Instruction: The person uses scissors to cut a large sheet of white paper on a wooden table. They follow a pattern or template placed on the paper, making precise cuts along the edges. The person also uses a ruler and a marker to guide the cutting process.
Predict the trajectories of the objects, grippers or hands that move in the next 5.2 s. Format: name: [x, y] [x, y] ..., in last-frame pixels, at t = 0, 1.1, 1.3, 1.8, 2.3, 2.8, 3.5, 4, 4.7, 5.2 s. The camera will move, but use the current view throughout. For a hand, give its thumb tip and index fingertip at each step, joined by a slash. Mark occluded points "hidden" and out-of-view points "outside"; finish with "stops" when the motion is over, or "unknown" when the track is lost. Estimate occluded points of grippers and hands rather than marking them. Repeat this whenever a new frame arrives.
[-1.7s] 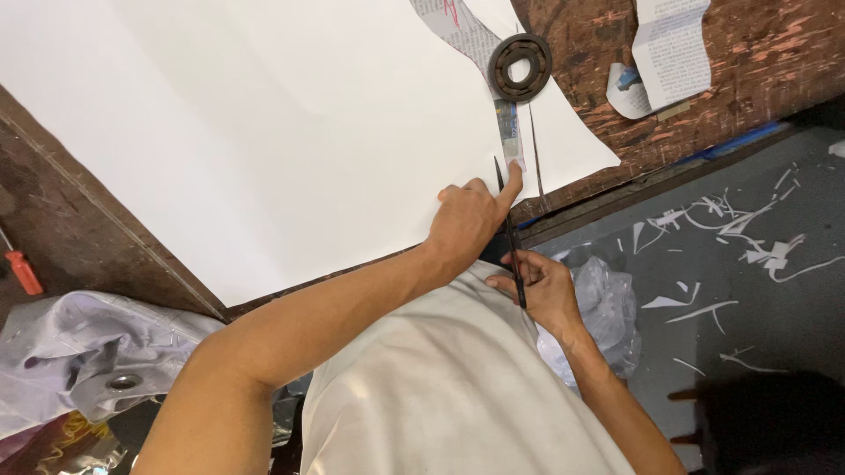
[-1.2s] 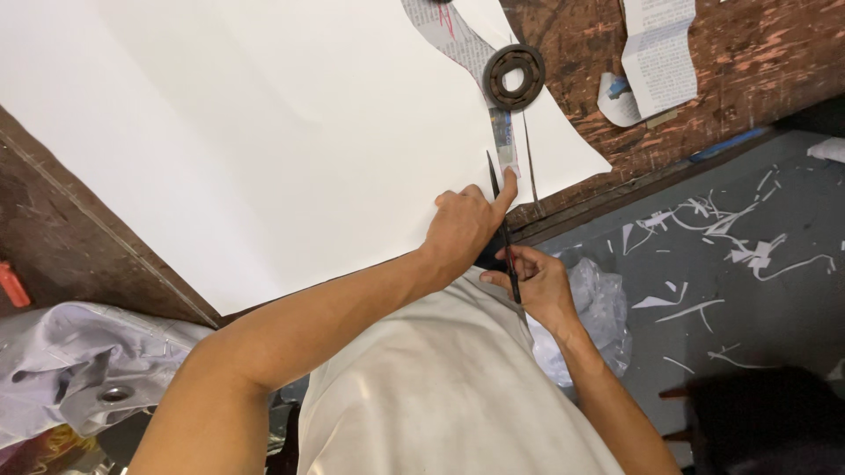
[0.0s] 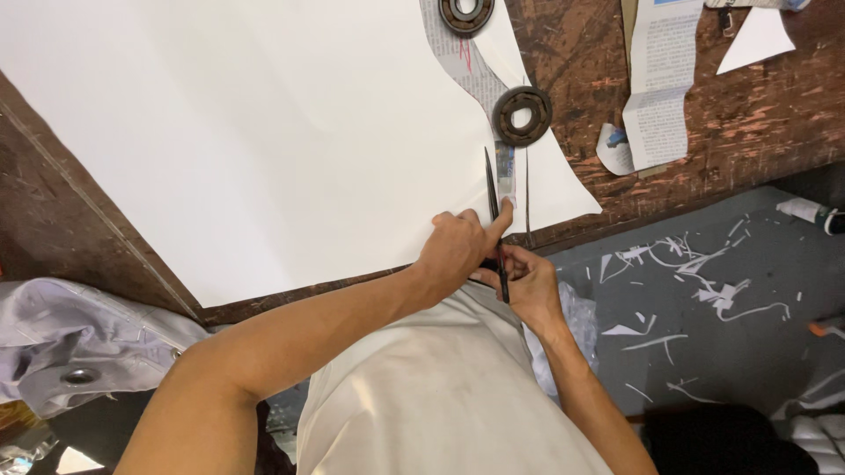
black scissors with red handle: [496, 224] [516, 203] [524, 198] [548, 180] [568, 158] [573, 144] [564, 129] [554, 125] [534, 124] [506, 119]
left hand: [482, 260]/[504, 199] [459, 237]/[478, 192] [463, 235]/[477, 218] [479, 224]/[488, 217] [483, 220]/[498, 208] [481, 224]/[498, 206] [480, 224]/[498, 206] [482, 224]/[499, 207] [480, 218]/[493, 205] [490, 213]/[492, 202]
right hand: [474, 274]/[485, 255] [497, 256]/[511, 242] [506, 252]/[520, 237] [537, 234]/[549, 218] [569, 217]/[578, 197] [579, 203]/[595, 182] [573, 191]/[592, 176] [560, 186]/[578, 166] [529, 182]/[547, 165] [499, 177]/[517, 164]

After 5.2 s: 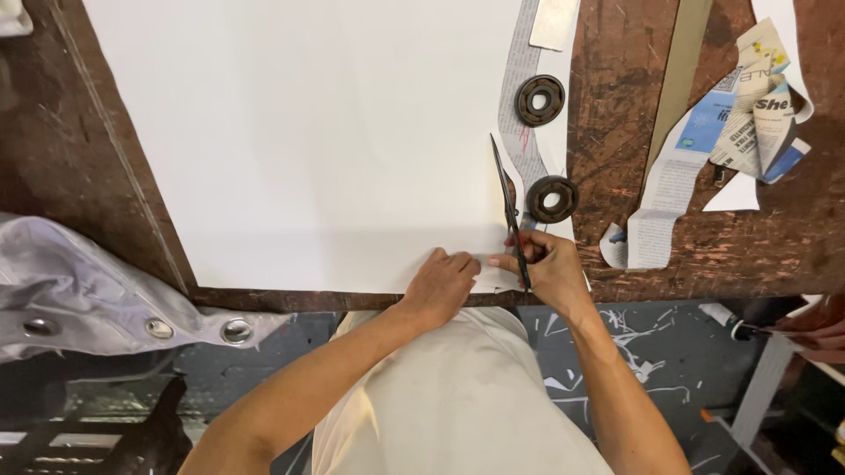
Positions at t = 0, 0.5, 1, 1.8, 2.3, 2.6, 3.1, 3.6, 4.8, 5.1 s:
black scissors with red handle: [510, 212] [493, 201] [474, 179] [467, 156] [464, 130] [466, 119] [472, 85] [478, 39] outside outside
left hand: [471, 284]/[475, 275] [457, 289]/[470, 280] [448, 290]/[454, 287] [448, 284]/[450, 285] [440, 284]/[446, 284] [442, 285]/[443, 284] [442, 280]/[443, 281] stops
right hand: [492, 262]/[508, 252] [471, 248]/[485, 239] [445, 222]/[461, 216] [434, 199]/[450, 191] [429, 170]/[445, 165] [428, 158]/[445, 153] [433, 128]/[449, 125] [437, 74]/[450, 83] [452, 10]/[465, 23] outside/[465, 9]

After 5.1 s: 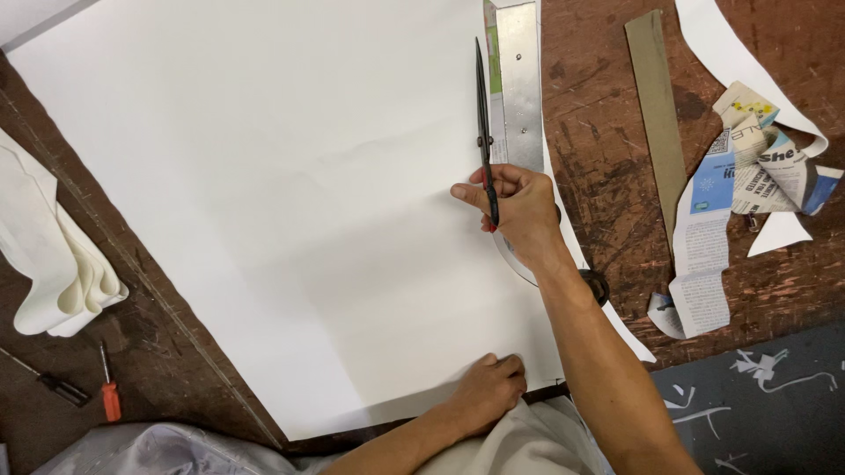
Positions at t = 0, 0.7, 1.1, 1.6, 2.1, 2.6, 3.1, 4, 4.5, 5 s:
black scissors with red handle: [485, 140] [478, 99] [477, 74] [509, 93] [640, 142] [635, 115] [538, 47] [626, 64] [622, 111] [603, 100]
flat silver metal plate: [520, 90] [520, 90] [520, 90] [520, 90] [520, 90] [520, 90] [514, 89] [615, 89] [612, 99] [612, 99]
left hand: [519, 395]/[519, 396] [520, 395]/[519, 392] [519, 398]/[518, 395] [525, 393]/[527, 392] [531, 298]/[535, 290] [495, 82]/[497, 34] [498, 79]/[487, 32] [502, 82]/[506, 50] [498, 84]/[507, 42] [516, 84]/[506, 46]
right hand: [457, 191]/[470, 186] [448, 147]/[464, 149] [442, 121]/[462, 126] [485, 157]/[502, 144] [623, 200]/[632, 185] [624, 188]/[639, 162] [503, 124]/[577, 62] [587, 126]/[646, 84] [613, 189]/[628, 149] [620, 170]/[625, 145]

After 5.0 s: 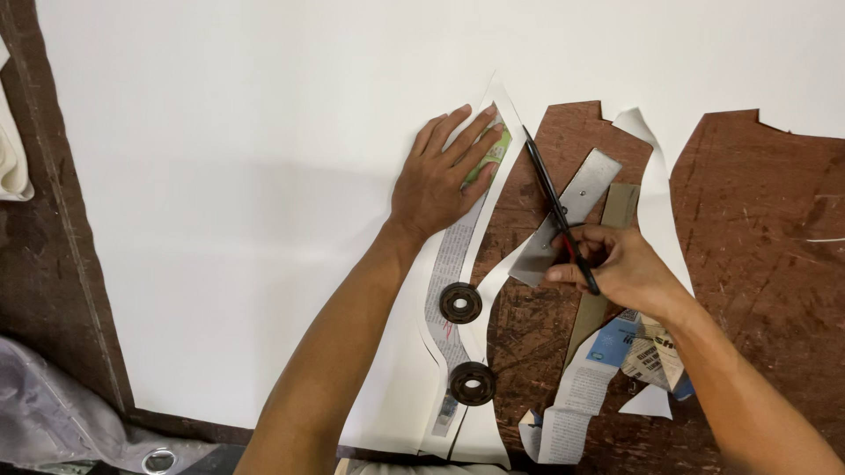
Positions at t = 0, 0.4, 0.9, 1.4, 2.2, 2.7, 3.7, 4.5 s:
black scissors with red handle: [560, 212] [558, 202] [559, 202] [560, 201] [555, 191] [552, 179] [542, 158] [760, 294]
dark metal ring bearing: [459, 302] [459, 302] [459, 302] [459, 302] [459, 302] [459, 302] [459, 302] [465, 283]
left hand: [494, 166]/[499, 131] [494, 166]/[499, 133] [494, 167]/[498, 135] [494, 168]/[498, 135] [494, 170]/[498, 137] [493, 168]/[497, 133] [493, 165]/[498, 134] [463, 312]/[481, 271]
right hand: [548, 278]/[563, 257] [548, 268]/[563, 248] [548, 268]/[571, 258] [549, 267]/[573, 261] [542, 255]/[564, 246] [539, 247]/[562, 238] [532, 226]/[548, 213] [636, 365]/[679, 341]

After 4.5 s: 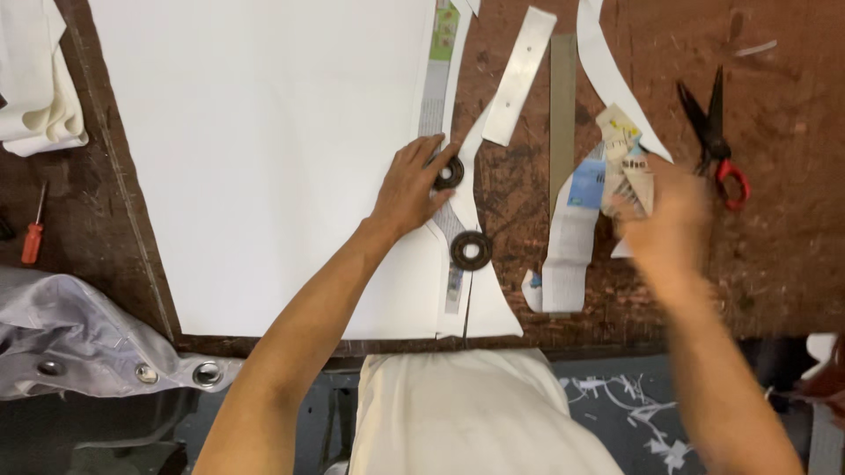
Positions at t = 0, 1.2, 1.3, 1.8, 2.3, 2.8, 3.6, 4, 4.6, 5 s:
dark metal ring bearing: [446, 172] [507, 143] stops
narrow curved newspaper template with green patch: [432, 119] [432, 119] [432, 119] [432, 171] [405, 191] [359, 224] stops
wide newspaper template with blue patch: [573, 231] [579, 228] [574, 228] [563, 233] [545, 239] stops
small marker pen: hidden hidden hidden [620, 219] [534, 300] [507, 322] [432, 344] [431, 345] [434, 342] [440, 341]
white paper offcut with flared end: [491, 309] [491, 309] [491, 309] [491, 309] [491, 309] [472, 330] [462, 336] stops
left hand: [449, 196]/[455, 144] [462, 311]/[441, 289] [461, 307]/[439, 285] [448, 297]/[440, 294] [299, 235]/[284, 228] [425, 376]/[441, 362] [429, 347]/[441, 300] stops
right hand: [613, 205]/[644, 169] [569, 238]/[609, 217] [562, 241]/[604, 211] [609, 218]/[626, 209] [530, 311]/[534, 300] [506, 331]/[510, 319] [436, 353]/[435, 336] [437, 355]/[435, 342] [439, 353]/[438, 339] [445, 350]/[445, 337]

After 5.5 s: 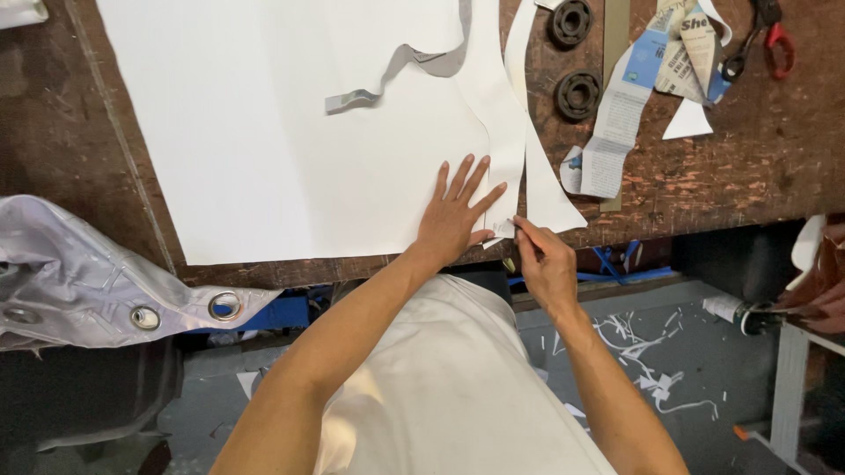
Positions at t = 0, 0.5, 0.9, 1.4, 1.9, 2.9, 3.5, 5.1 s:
narrow curved newspaper template with green patch: [442, 65] [442, 65] [442, 65] [442, 65] [442, 65] [580, 82] [662, 28] hidden
small marker pen: [514, 223] [507, 231] [524, 209] [545, 206] [538, 214] [574, 104] [710, 67] hidden
white paper offcut with flared end: [548, 201] [548, 201] [547, 198] [567, 193] [561, 201] [561, 201] [561, 201] hidden
left hand: [493, 241]/[508, 184] [489, 245]/[505, 184] [486, 252]/[505, 183] [479, 268]/[506, 180] [495, 134]/[500, 104] [566, 110]/[586, 40] [498, 85]/[475, 34] unknown
right hand: [519, 235]/[516, 218] [513, 240]/[511, 223] [528, 229]/[523, 211] [545, 224]/[544, 203] [542, 234]/[536, 214] [581, 116]/[588, 90] [704, 79]/[713, 72] outside

